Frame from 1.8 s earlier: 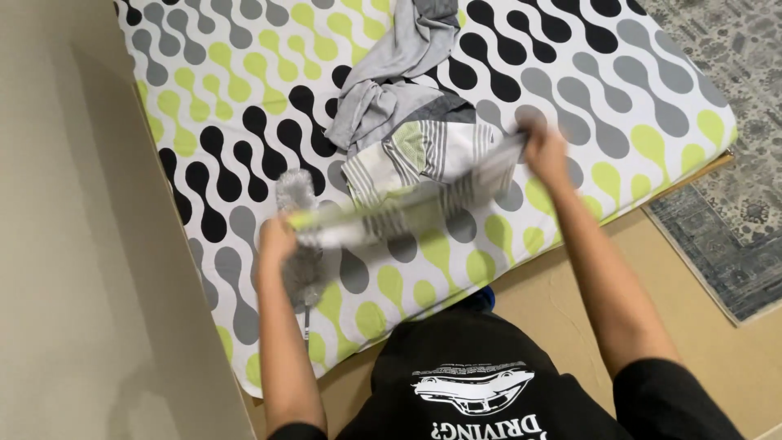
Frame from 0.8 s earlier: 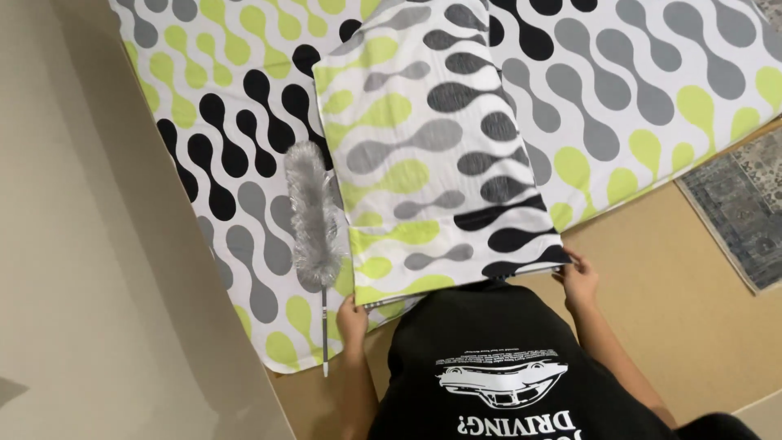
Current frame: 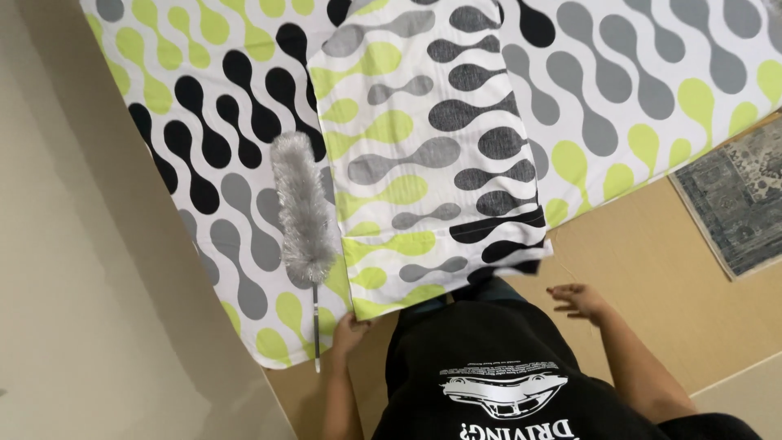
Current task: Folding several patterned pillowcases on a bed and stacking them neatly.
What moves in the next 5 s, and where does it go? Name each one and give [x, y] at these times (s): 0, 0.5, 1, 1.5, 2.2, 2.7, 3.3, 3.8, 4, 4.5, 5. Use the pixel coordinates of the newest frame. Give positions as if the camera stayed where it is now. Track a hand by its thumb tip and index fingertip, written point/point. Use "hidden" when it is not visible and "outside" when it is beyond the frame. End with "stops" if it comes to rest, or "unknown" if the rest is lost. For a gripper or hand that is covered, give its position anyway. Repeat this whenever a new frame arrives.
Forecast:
green, gray and black patterned pillowcase: [425, 153] [429, 141] [440, 136] [430, 140] [444, 105] [461, 16] [445, 184] [461, 187] [470, 189] [477, 168] [473, 143]
left hand: [368, 320]/[361, 312] [360, 203]/[340, 204] [354, 201]/[356, 203] [337, 203]/[339, 202] [261, 124]/[259, 122] [192, 143]/[151, 123] [359, 277]/[354, 280] [368, 293]/[362, 293] [389, 286]/[389, 289] [378, 172]/[375, 172] [375, 145]/[369, 146]
right hand: [558, 285]/[555, 284] [535, 164]/[542, 159] [553, 166]/[546, 173] [521, 153]/[527, 166] [609, 1]/[620, 2] outside [568, 221]/[570, 218] [598, 223]/[596, 220] [597, 228]/[595, 227] [576, 107]/[576, 106] [530, 60]/[532, 57]

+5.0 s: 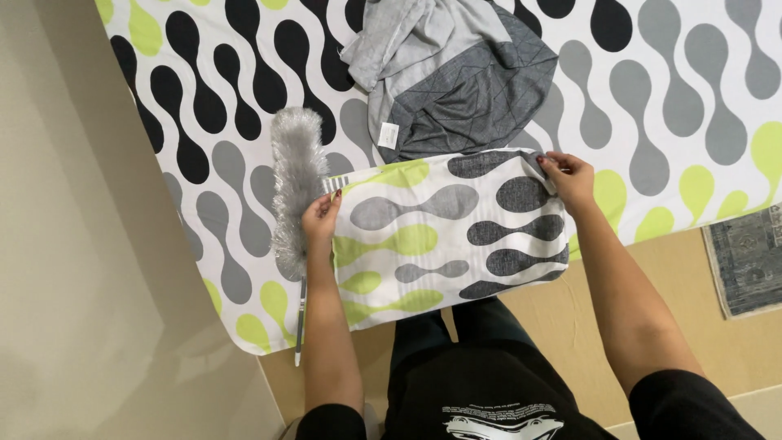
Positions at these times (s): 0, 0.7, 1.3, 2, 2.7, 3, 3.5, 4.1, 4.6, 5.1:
green, gray and black patterned pillowcase: [450, 235] [425, 269] [399, 307] [405, 306] [417, 285] [411, 283] [428, 282] [396, 295] [352, 353] [601, 386]
left hand: [339, 200]/[334, 195] [314, 221]/[311, 218] [286, 314]/[289, 301] [250, 241]/[240, 227] [320, 257]/[306, 255] [307, 254]/[301, 255] [324, 324]/[312, 326] [286, 374]/[282, 373] [179, 352]/[183, 337] [172, 348]/[179, 326]
right hand: [545, 161]/[548, 155] [549, 221]/[549, 213] [552, 300]/[555, 292] [562, 252]/[566, 240] [525, 267]/[547, 254] [492, 265]/[516, 246] [490, 316]/[530, 313] [496, 341]/[480, 340] [517, 343]/[511, 336] outside

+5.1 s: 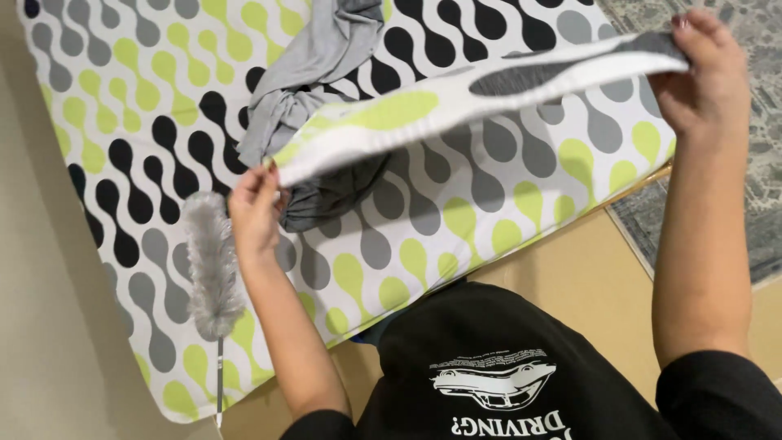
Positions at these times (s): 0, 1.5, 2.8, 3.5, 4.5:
green, gray and black patterned pillowcase: [464, 100] [488, 108] [483, 103] stops
left hand: [273, 173]/[274, 167] [417, 217]/[404, 212] [444, 174]/[435, 156] [445, 174]/[435, 155] [427, 148]/[415, 126]
right hand: [679, 28]/[686, 15] [573, 160]/[594, 142] [540, 155]/[556, 135] [543, 140]/[550, 133] [496, 131]/[506, 106]

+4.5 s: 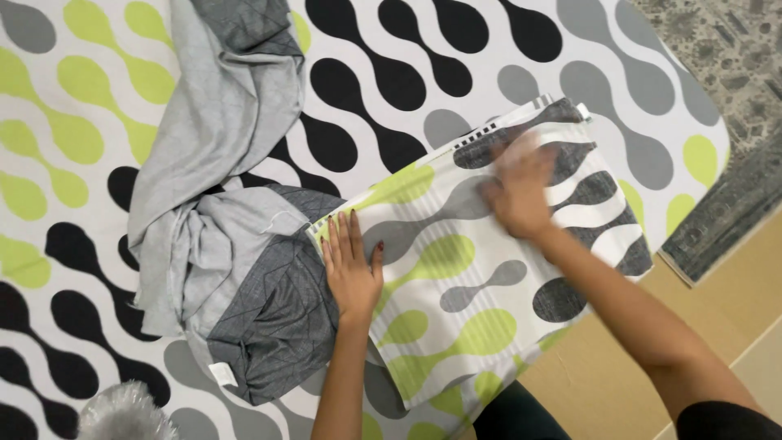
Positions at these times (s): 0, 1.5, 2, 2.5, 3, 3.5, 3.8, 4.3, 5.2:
green, gray and black patterned pillowcase: [477, 251] [484, 325] outside outside outside hidden hidden hidden [458, 394]
left hand: [379, 244]/[352, 214] [367, 416]/[354, 405] outside outside outside/[364, 433] outside outside unknown
right hand: [485, 192]/[497, 149] outside outside outside outside outside unknown

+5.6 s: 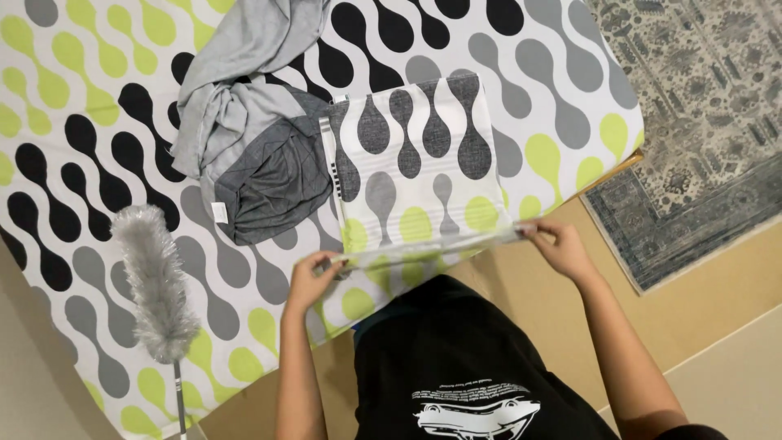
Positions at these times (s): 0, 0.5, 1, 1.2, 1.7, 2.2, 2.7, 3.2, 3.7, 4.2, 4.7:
green, gray and black patterned pillowcase: [415, 177] [423, 150] [415, 163] [411, 153] [424, 135] [433, 143] [431, 147] [446, 151] [442, 147] [431, 133] [444, 149]
left hand: [340, 265]/[340, 259] [332, 140]/[330, 141] [331, 133]/[323, 132] [341, 157]/[316, 150] [366, 175]/[349, 173] [350, 172]/[352, 178] [352, 180]/[352, 187] [358, 186]/[361, 192] [358, 183]/[362, 190] [346, 170]/[345, 172] [369, 118]/[347, 123]
right hand: [526, 237]/[518, 227] [505, 92]/[502, 93] [493, 89]/[492, 84] [468, 122]/[476, 105] [427, 161]/[429, 141] [409, 166]/[412, 136] [514, 96]/[546, 76] [389, 124]/[387, 100] [425, 199]/[425, 169] [511, 105]/[538, 86] [502, 94]/[513, 94]

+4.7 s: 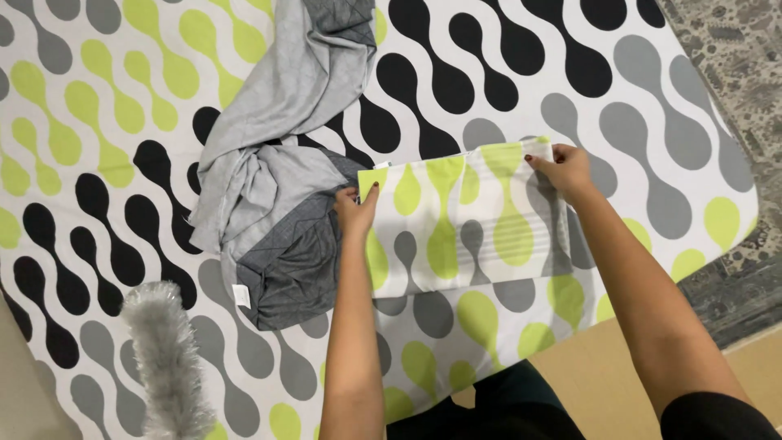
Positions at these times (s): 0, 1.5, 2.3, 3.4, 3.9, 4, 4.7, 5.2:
green, gray and black patterned pillowcase: [462, 220] [471, 276] [476, 271] [478, 296] [491, 313] stops
left hand: [376, 188]/[352, 192] [407, 323]/[384, 318] [410, 337]/[402, 330] [426, 368]/[402, 353] [441, 308]/[418, 281] [437, 306]/[420, 281] [444, 304]/[420, 275] [412, 298]/[392, 273]
right hand: [528, 162]/[540, 158] [576, 299]/[592, 292] [596, 304]/[598, 291] [546, 307]/[555, 274] [470, 294]/[461, 264] [542, 260]/[549, 226] [530, 318]/[529, 289] [419, 301]/[418, 271]

